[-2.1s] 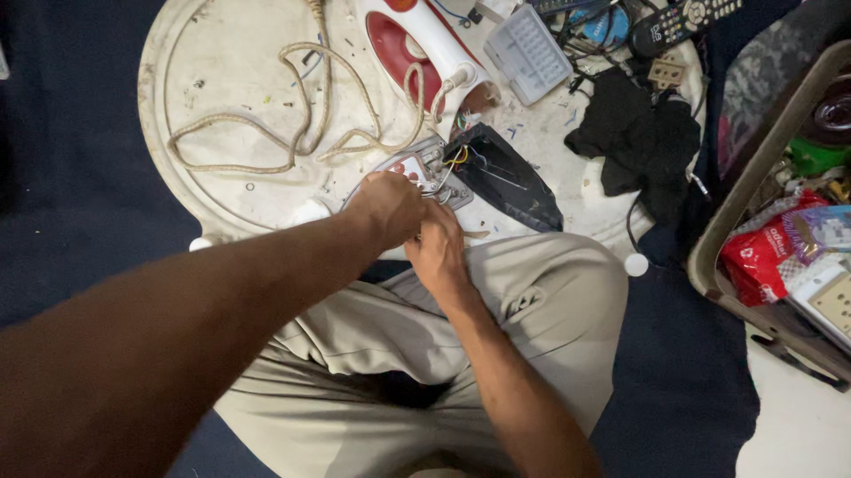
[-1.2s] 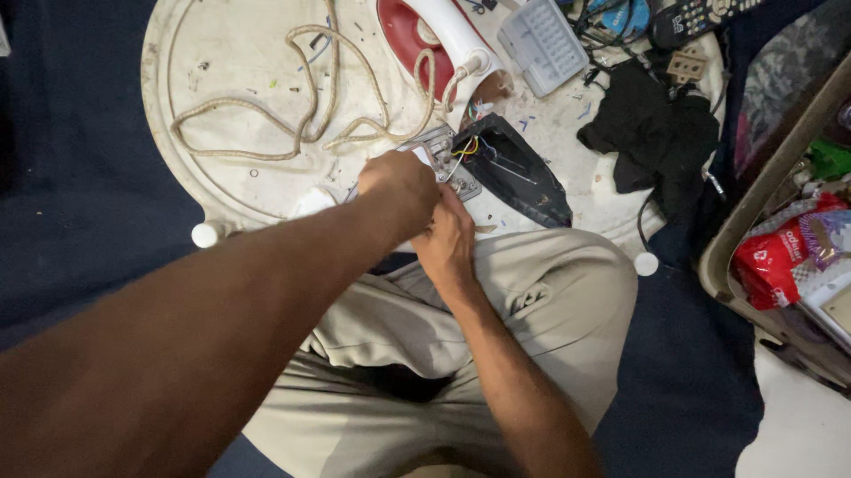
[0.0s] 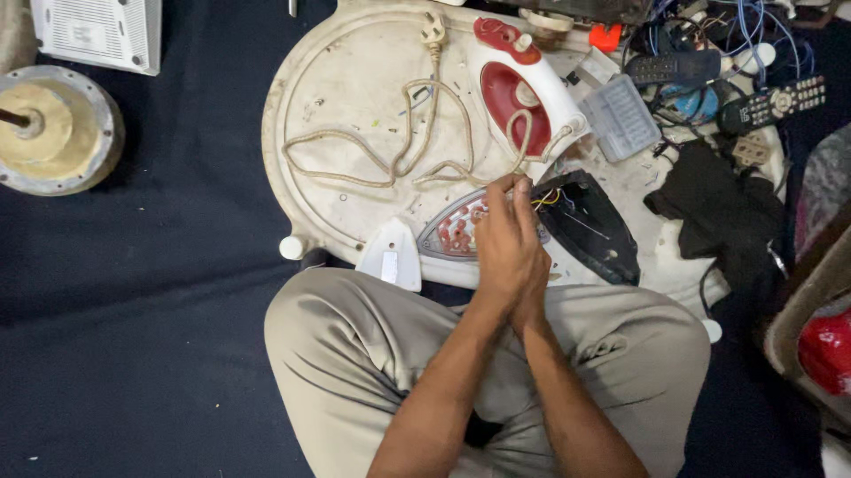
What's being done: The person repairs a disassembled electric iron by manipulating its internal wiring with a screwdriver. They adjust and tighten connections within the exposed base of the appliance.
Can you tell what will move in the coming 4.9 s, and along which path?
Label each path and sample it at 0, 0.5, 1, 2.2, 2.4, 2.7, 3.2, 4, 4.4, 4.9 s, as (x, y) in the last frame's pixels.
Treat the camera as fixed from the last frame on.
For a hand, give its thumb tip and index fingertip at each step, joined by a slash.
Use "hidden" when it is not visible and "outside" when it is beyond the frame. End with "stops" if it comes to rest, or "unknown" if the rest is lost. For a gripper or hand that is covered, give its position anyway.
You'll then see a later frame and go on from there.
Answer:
left hand: (519, 188)/(517, 179) (533, 207)/(531, 196) (505, 190)/(507, 185) (505, 200)/(512, 196) (508, 203)/(512, 200) (497, 205)/(503, 203) (506, 198)/(515, 204) (531, 189)/(532, 192) (531, 212)/(523, 192) (531, 196)/(514, 199)
right hand: (498, 241)/(519, 216) (498, 235)/(511, 207) (497, 238)/(504, 207) (485, 237)/(508, 197) (485, 240)/(506, 200) (485, 240)/(491, 214) (492, 241)/(501, 211) (495, 235)/(508, 204) (493, 235)/(510, 214) (502, 232)/(512, 213)

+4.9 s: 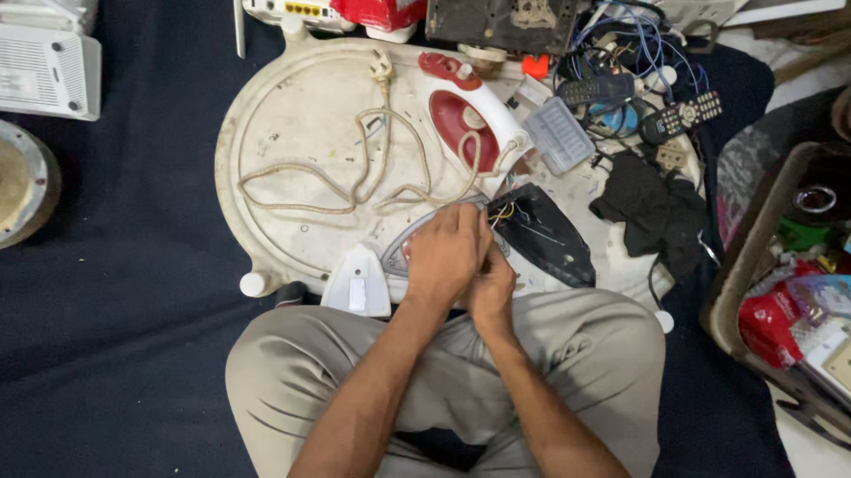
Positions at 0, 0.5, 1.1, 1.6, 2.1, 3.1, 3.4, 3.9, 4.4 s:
left hand: (485, 221)/(470, 225) (480, 210)/(464, 221) (471, 219)/(457, 220) (468, 218)/(454, 214) (470, 213)/(456, 211) (467, 207)/(463, 203) (461, 243)/(461, 230) (467, 271)/(462, 266) (457, 266)/(458, 253)
right hand: (465, 257)/(472, 239) (463, 261)/(469, 240) (462, 261)/(470, 233) (459, 264)/(470, 242) (452, 276)/(473, 242) (452, 262)/(464, 240) stops

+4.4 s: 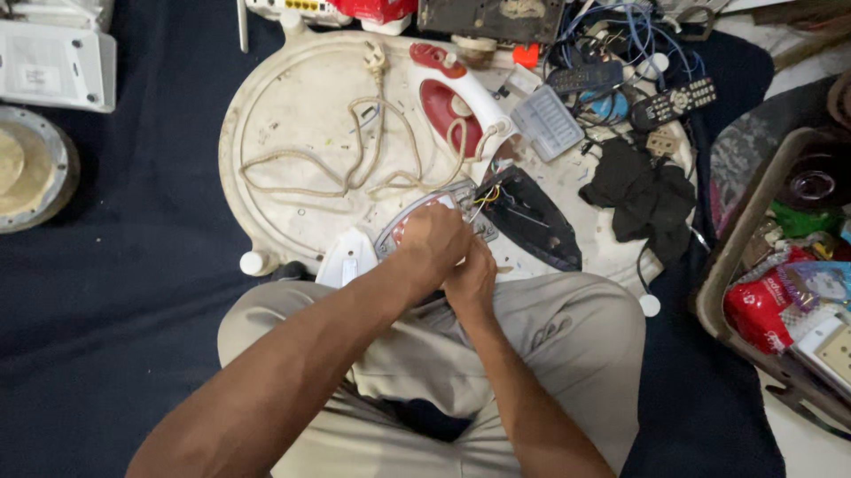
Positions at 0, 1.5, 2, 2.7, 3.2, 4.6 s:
left hand: (442, 252)/(444, 240) (454, 251)/(443, 242) (450, 252)/(440, 247) (464, 242)/(458, 241) (454, 249)/(449, 244) (470, 231)/(466, 223)

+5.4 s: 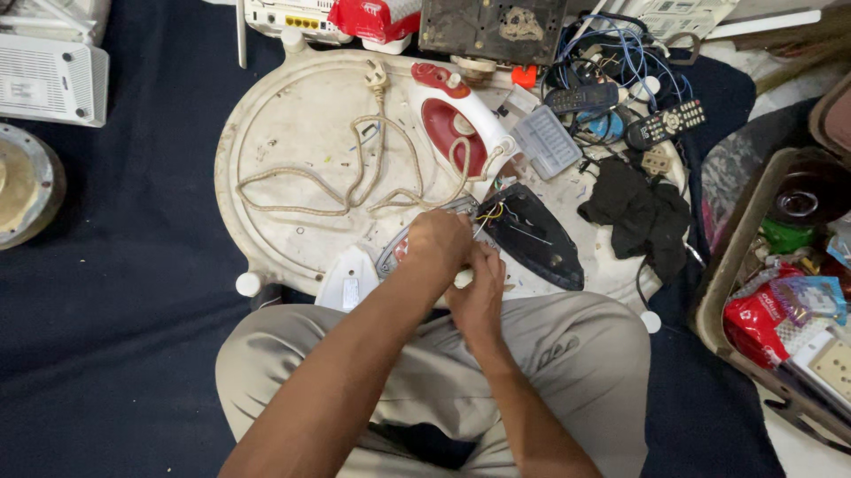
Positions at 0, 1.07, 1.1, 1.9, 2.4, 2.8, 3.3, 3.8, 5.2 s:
left hand: (460, 242)/(454, 233) (460, 255)/(454, 237) (459, 256)/(454, 238) (455, 228)/(454, 230) (450, 223)/(449, 227) (449, 223)/(450, 227) (449, 226)/(451, 229) (450, 226)/(450, 227) (448, 257)/(437, 252)
right hand: (448, 274)/(467, 242) (442, 271)/(459, 244) (441, 269)/(456, 243) (441, 262)/(451, 245) (442, 256)/(452, 237) (438, 260)/(455, 238) (444, 260)/(460, 235) (445, 257)/(463, 227) (442, 265)/(455, 240)

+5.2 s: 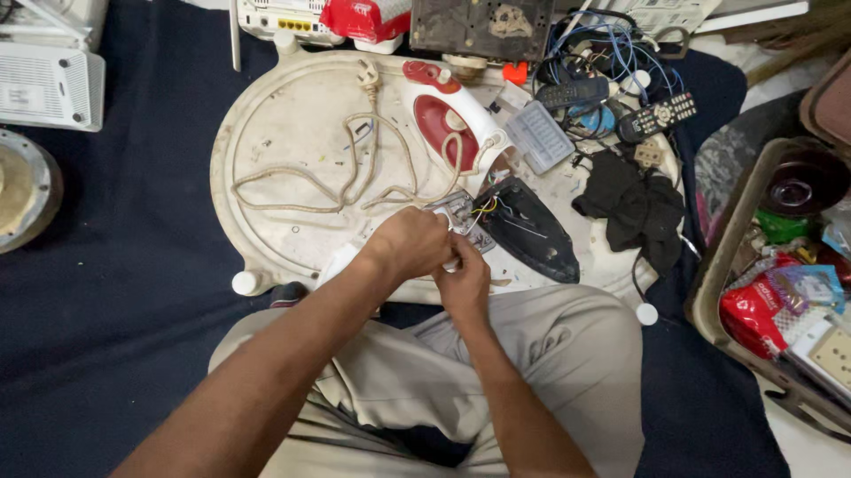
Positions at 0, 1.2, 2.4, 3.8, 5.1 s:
left hand: (440, 252)/(429, 247) (448, 266)/(437, 262) (451, 263)/(452, 256) (456, 272)/(450, 264) (469, 252)/(463, 250)
right hand: (434, 260)/(447, 235) (439, 260)/(445, 246) (429, 268)/(446, 247) (440, 271)/(460, 246) (453, 261)/(482, 236)

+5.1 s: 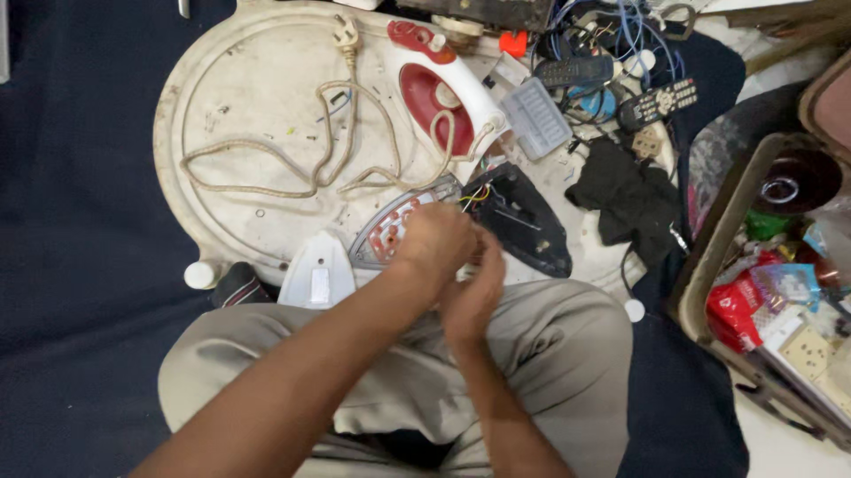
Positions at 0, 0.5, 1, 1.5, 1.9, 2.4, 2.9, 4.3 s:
left hand: (460, 244)/(452, 241) (463, 236)/(458, 228) (451, 245)/(446, 233) (448, 238)/(446, 234) (447, 248)/(439, 245) (443, 253)/(436, 249) (429, 260)/(422, 253) (463, 238)/(462, 231)
right hand: (443, 256)/(476, 229) (443, 249)/(482, 221) (434, 267)/(452, 246) (431, 260)/(445, 240) (418, 255)/(423, 243) (422, 262)/(438, 240) (429, 267)/(443, 235) (423, 255)/(440, 232)

